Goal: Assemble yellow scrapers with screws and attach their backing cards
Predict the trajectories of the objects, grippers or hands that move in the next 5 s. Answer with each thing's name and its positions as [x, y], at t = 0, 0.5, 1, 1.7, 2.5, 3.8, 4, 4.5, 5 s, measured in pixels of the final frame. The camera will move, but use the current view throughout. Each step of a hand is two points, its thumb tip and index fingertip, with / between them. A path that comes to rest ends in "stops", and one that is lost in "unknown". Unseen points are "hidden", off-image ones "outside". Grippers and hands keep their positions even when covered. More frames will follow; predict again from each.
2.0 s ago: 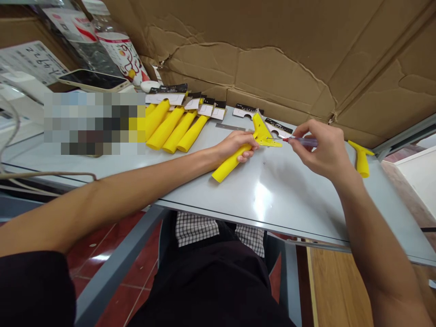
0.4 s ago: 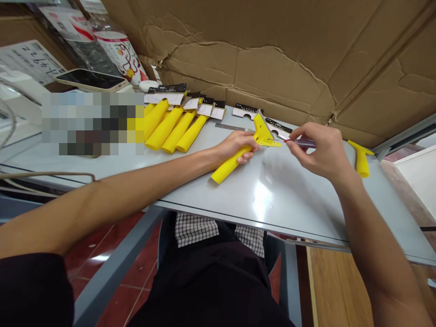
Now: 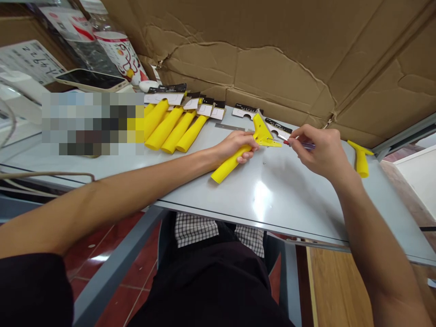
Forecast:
right hand: [290, 142]/[290, 144] [291, 144]/[290, 147] [292, 145]/[289, 144] [292, 145]/[289, 146] [291, 140]/[296, 149] [294, 141]/[294, 144] [293, 151]/[292, 146] [289, 143]/[292, 146] [287, 145]/[287, 144]

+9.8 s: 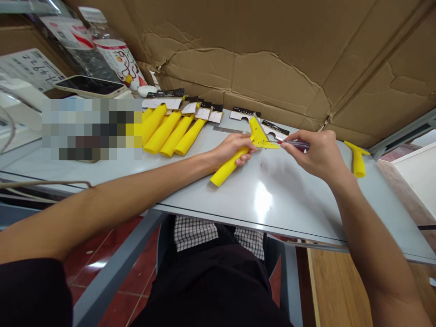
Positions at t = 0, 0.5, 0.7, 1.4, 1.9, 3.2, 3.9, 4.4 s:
yellow scraper: [242, 153] [242, 152] [242, 152] [244, 154] [244, 153] [235, 140] [245, 141] [256, 148]
small purple-handled screwdriver: [291, 143] [290, 142] [291, 143] [291, 146] [287, 153] [281, 156] [286, 159] [286, 159]
left hand: [257, 150]/[253, 145] [256, 149]/[253, 144] [256, 149]/[253, 144] [259, 151]/[256, 147] [258, 150]/[254, 146] [246, 127]/[242, 127] [255, 127]/[257, 125] [264, 151]/[269, 140]
right hand: [283, 144]/[285, 145] [286, 146]/[285, 146] [284, 144]/[286, 145] [284, 147]/[285, 149] [282, 154]/[275, 147] [279, 157]/[272, 156] [272, 160]/[268, 163] [280, 139]/[283, 140]

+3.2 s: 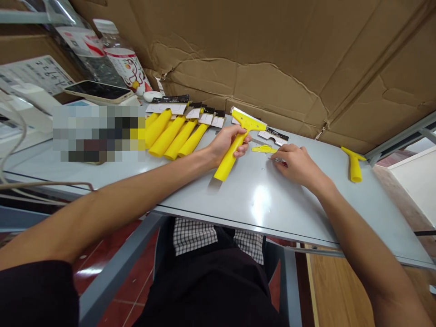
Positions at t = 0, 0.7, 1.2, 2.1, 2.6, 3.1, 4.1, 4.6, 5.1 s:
yellow scraper: [236, 144] [246, 146] [257, 152] [259, 152] [251, 143] [244, 133] [242, 135] [240, 136] [238, 137]
left hand: [248, 132]/[244, 132] [256, 132]/[258, 131] [265, 156]/[270, 145] [262, 156]/[270, 144] [253, 145]/[260, 134] [244, 138]/[257, 133] [242, 140]/[250, 133] unknown
right hand: [279, 161]/[272, 161] [272, 164]/[268, 167] [280, 144]/[283, 146] [271, 157]/[285, 145] [277, 144]/[282, 145] [276, 156]/[267, 154] [255, 159]/[251, 161] [238, 157]/[236, 159] [261, 162]/[256, 167]

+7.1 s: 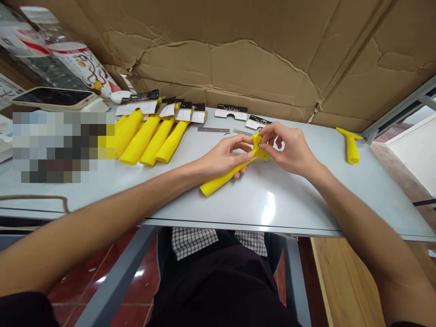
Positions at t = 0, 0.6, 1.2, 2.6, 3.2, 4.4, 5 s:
left hand: [262, 154]/[257, 149] [262, 154]/[257, 147] [252, 146]/[247, 141] stops
right hand: [264, 145]/[259, 141] [266, 144]/[257, 140] [268, 150]/[268, 144] [273, 138]/[266, 138] [274, 138]/[266, 138] [272, 133]/[268, 130] [269, 136]/[269, 138]

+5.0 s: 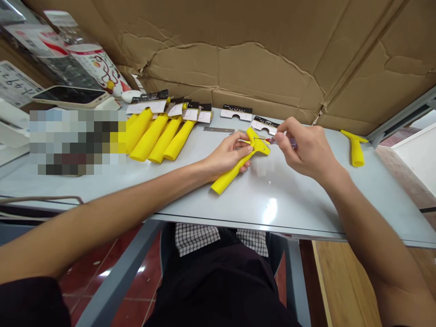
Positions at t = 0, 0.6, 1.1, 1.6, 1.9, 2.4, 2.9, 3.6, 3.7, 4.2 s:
right hand: [274, 137]/[274, 139] [279, 136]/[278, 137] [281, 138]/[283, 136] [284, 132]/[290, 132] [278, 138]/[286, 139] [279, 136]/[285, 134] [278, 137]/[282, 133] [278, 129]/[286, 135] [277, 130]/[285, 131] [275, 134]/[282, 132]

